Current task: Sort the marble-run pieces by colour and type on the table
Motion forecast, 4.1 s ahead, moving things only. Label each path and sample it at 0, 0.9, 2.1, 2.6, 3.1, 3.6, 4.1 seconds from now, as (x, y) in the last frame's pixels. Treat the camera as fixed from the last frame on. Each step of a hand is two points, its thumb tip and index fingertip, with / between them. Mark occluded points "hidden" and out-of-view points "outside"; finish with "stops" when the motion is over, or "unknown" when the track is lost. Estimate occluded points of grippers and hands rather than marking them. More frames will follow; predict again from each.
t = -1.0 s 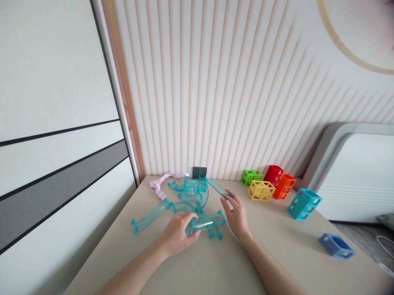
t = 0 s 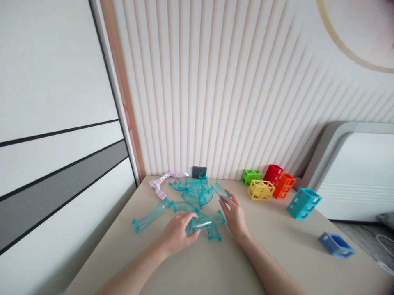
straight translucent teal half-tube: (206, 221) (201, 214) (204, 214) (205, 214) (185, 189) (188, 190) (201, 204)
straight translucent teal half-tube: (222, 194) (220, 207) (209, 210) (206, 211) (184, 185) (188, 186) (202, 200)
left hand: (197, 231)/(198, 220) (194, 220)/(195, 209) (201, 229)/(196, 213) (200, 225)/(199, 210) (179, 199)/(176, 193) (178, 199)/(177, 195) (188, 211)/(192, 203)
right hand: (221, 199)/(218, 197) (235, 191)/(230, 203) (222, 197)/(224, 212) (221, 199)/(225, 214) (206, 233)/(210, 227) (207, 227)/(202, 222) (219, 208)/(215, 193)

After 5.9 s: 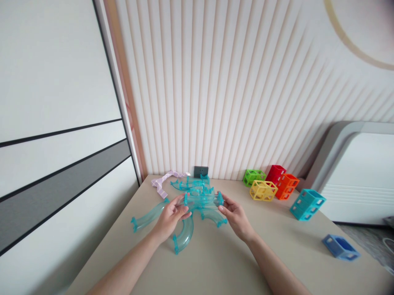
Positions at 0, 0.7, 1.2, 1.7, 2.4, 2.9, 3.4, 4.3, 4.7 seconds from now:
straight translucent teal half-tube: (203, 202) (202, 201) (202, 200) (203, 199) (203, 198) (202, 197) (217, 185) (227, 180) (227, 181)
straight translucent teal half-tube: (204, 198) (203, 199) (203, 197) (204, 197) (204, 196) (202, 195) (218, 183) (228, 179) (228, 180)
left hand: (187, 206)/(188, 194) (187, 204)/(185, 193) (187, 204)/(185, 190) (189, 207)/(187, 196) (186, 204)/(188, 198) (185, 202)/(186, 201) (202, 189)/(202, 189) (220, 178)/(216, 175) unknown
right hand: (219, 206)/(215, 193) (218, 208)/(215, 196) (219, 207)/(216, 194) (220, 203)/(220, 199) (220, 202)/(219, 200) (219, 204)/(219, 201) (235, 189)/(233, 189) (239, 180)/(237, 181) (238, 184)/(236, 184)

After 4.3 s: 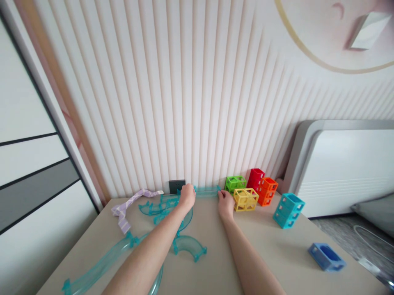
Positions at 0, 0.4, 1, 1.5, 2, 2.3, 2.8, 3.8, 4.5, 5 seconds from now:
straight translucent teal half-tube: hidden hidden hidden hidden (173, 211) (173, 212) (179, 207) (188, 206) (168, 229) (173, 231)
straight translucent teal half-tube: (171, 202) (171, 202) (171, 202) (171, 202) (171, 202) (171, 202) (171, 202) (171, 202) (165, 214) (170, 209)
right hand: (220, 190)/(218, 191) (219, 195)/(217, 195) (216, 193)/(219, 193) (219, 195)/(218, 197) (175, 211)/(178, 205) (181, 210)/(183, 212) (181, 213)/(183, 204) (206, 210)/(200, 214) (190, 228)/(185, 242) (196, 222)/(187, 233)

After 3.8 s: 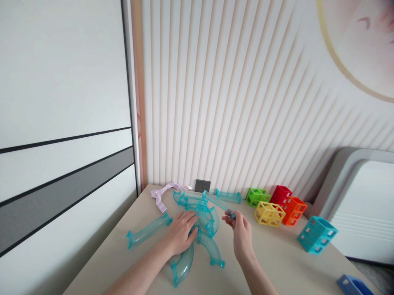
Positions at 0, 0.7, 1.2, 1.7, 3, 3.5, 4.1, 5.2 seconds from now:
straight translucent teal half-tube: (218, 203) (205, 216) (208, 219) (223, 225) (215, 224) (213, 224) (207, 214) (207, 211)
straight translucent teal half-tube: (195, 202) (192, 207) (198, 203) (208, 218) (206, 219) (210, 220) (206, 210) (205, 207)
left hand: (196, 228)/(200, 218) (192, 217)/(188, 202) (178, 218)/(192, 207) (184, 229)/(203, 221) (202, 228)/(196, 205) (203, 230)/(203, 210) (190, 214)/(191, 205) (191, 214)/(189, 202)
right hand: (235, 210)/(227, 213) (223, 220)/(216, 230) (228, 216)/(218, 225) (237, 209)/(232, 227) (231, 211)/(223, 218) (230, 211)/(224, 220) (229, 215)/(226, 211) (226, 215)/(224, 206)

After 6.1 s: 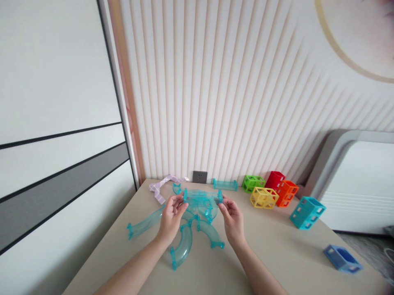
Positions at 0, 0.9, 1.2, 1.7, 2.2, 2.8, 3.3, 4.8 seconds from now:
straight translucent teal half-tube: (203, 197) (203, 197) (203, 197) (203, 197) (215, 184) (227, 176) stops
straight translucent teal half-tube: (203, 195) (202, 195) (203, 194) (202, 194) (215, 181) (228, 174) stops
left hand: (186, 202)/(183, 198) (187, 202)/(184, 204) (187, 202)/(185, 203) (187, 202)/(185, 203) (203, 185)/(201, 186) (218, 177)/(215, 178) (217, 180)/(215, 177) (193, 216)/(195, 219)
right hand: (221, 203)/(221, 203) (221, 201)/(221, 201) (221, 201)/(220, 199) (221, 201)/(221, 200) (231, 188)/(230, 188) (240, 179)/(239, 181) (238, 183)/(237, 182) (228, 202)/(223, 200)

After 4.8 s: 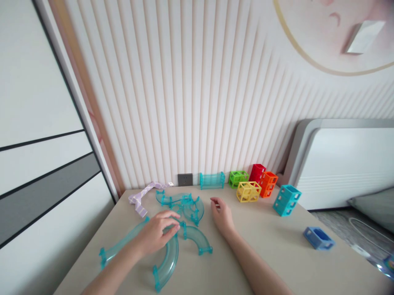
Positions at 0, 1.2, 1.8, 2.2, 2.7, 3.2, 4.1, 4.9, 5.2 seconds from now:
curved translucent teal half-tube: (170, 261) (173, 256) (175, 256) (180, 259) (185, 261) (192, 262) (195, 250) (192, 246) (191, 241)
curved translucent teal half-tube: (198, 236) (199, 232) (199, 236) (200, 233) (200, 230) (202, 228) (200, 230) (194, 240) (192, 236)
left hand: (177, 226)/(180, 228) (172, 233)/(181, 226) (173, 234)/(181, 227) (176, 237)/(182, 230) (179, 242)/(181, 235) (183, 243)/(182, 226) (184, 267)/(184, 240) (183, 252)/(182, 239) (180, 246)/(178, 236)
right hand: (214, 203)/(209, 201) (206, 240)/(189, 229) (200, 241)/(190, 232) (197, 234)/(190, 225) (196, 231)/(192, 222) (197, 227)/(193, 219) (193, 233)/(189, 224) (188, 243)/(183, 236) (191, 252)/(187, 229)

